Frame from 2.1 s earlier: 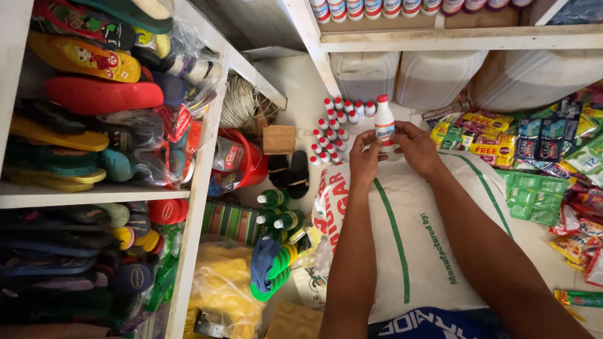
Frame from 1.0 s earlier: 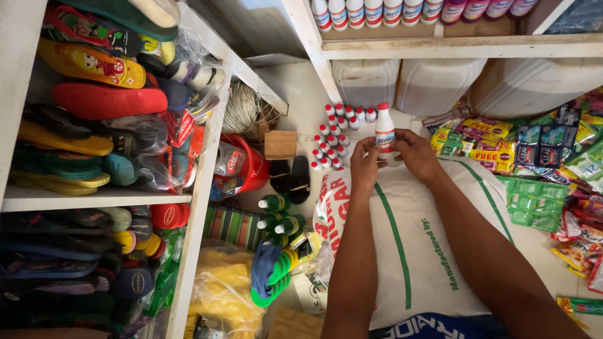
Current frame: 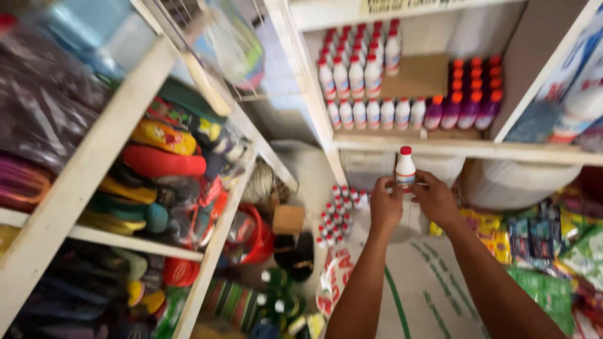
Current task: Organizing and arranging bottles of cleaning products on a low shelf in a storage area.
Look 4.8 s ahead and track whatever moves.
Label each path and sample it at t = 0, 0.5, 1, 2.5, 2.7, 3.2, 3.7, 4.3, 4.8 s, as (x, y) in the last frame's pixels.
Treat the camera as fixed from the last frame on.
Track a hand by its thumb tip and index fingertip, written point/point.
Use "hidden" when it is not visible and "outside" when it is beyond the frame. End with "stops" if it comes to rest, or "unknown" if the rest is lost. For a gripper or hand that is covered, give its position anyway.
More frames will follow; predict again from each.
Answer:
small white bleach bottle with red cap: (405, 169) (408, 104) (406, 72) (394, 63) (394, 63) (393, 77) stops
left hand: (399, 185)/(394, 177) (402, 127)/(401, 112) (402, 100)/(398, 82) (401, 98)/(393, 81) (401, 99)/(393, 81) (400, 113)/(399, 93) (395, 192)/(398, 187) (388, 231)/(390, 233) (388, 228)/(389, 230)
right hand: (411, 186)/(412, 173) (411, 119)/(414, 106) (407, 86)/(411, 74) (399, 77)/(398, 72) (399, 76)/(399, 70) (410, 83)/(407, 74) (400, 188)/(394, 185) (396, 233)/(389, 229) (396, 231)/(390, 227)

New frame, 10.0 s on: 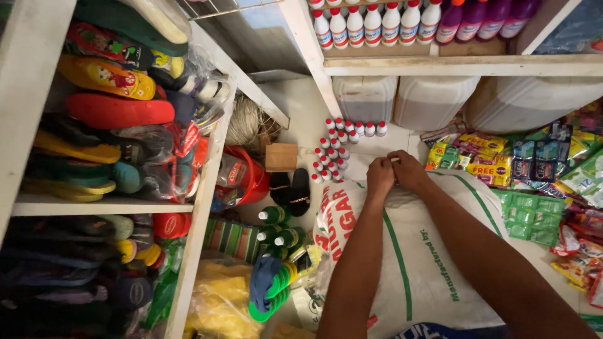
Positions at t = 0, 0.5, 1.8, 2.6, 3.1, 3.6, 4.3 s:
small white bleach bottle with red cap: (382, 129) (382, 129) hidden (387, 146) (391, 154) (391, 163) (390, 161)
left hand: (385, 157)/(387, 160) (387, 166)/(386, 162) (385, 153)/(385, 156) (388, 149)/(384, 145) (393, 147)/(385, 143) (380, 166)/(380, 164) (384, 171)/(381, 165)
right hand: (391, 166)/(387, 159) (394, 158)/(396, 152) (407, 160)/(409, 161) (400, 143)/(391, 145) (401, 171)/(397, 151) (391, 175)/(394, 158) (400, 173)/(396, 155)

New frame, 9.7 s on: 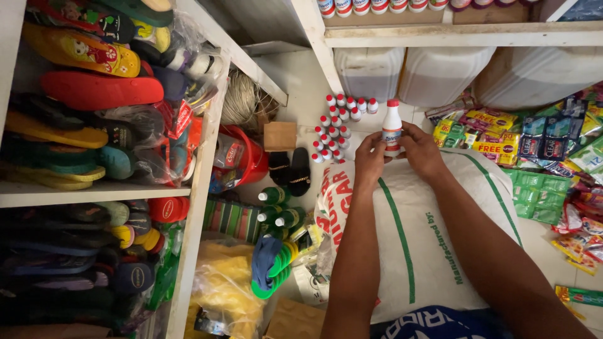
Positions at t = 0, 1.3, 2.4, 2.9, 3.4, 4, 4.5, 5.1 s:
small white bleach bottle with red cap: (392, 128) (404, 85) outside outside outside stops
left hand: (385, 141)/(382, 133) (392, 105)/(391, 93) outside outside outside (405, 79)/(405, 75) (391, 135)/(393, 139) (387, 132)/(390, 130)
right hand: (401, 137)/(397, 122) (412, 109)/(412, 84) outside outside outside (404, 67)/(400, 60) (387, 129)/(386, 130) (386, 128)/(385, 127)

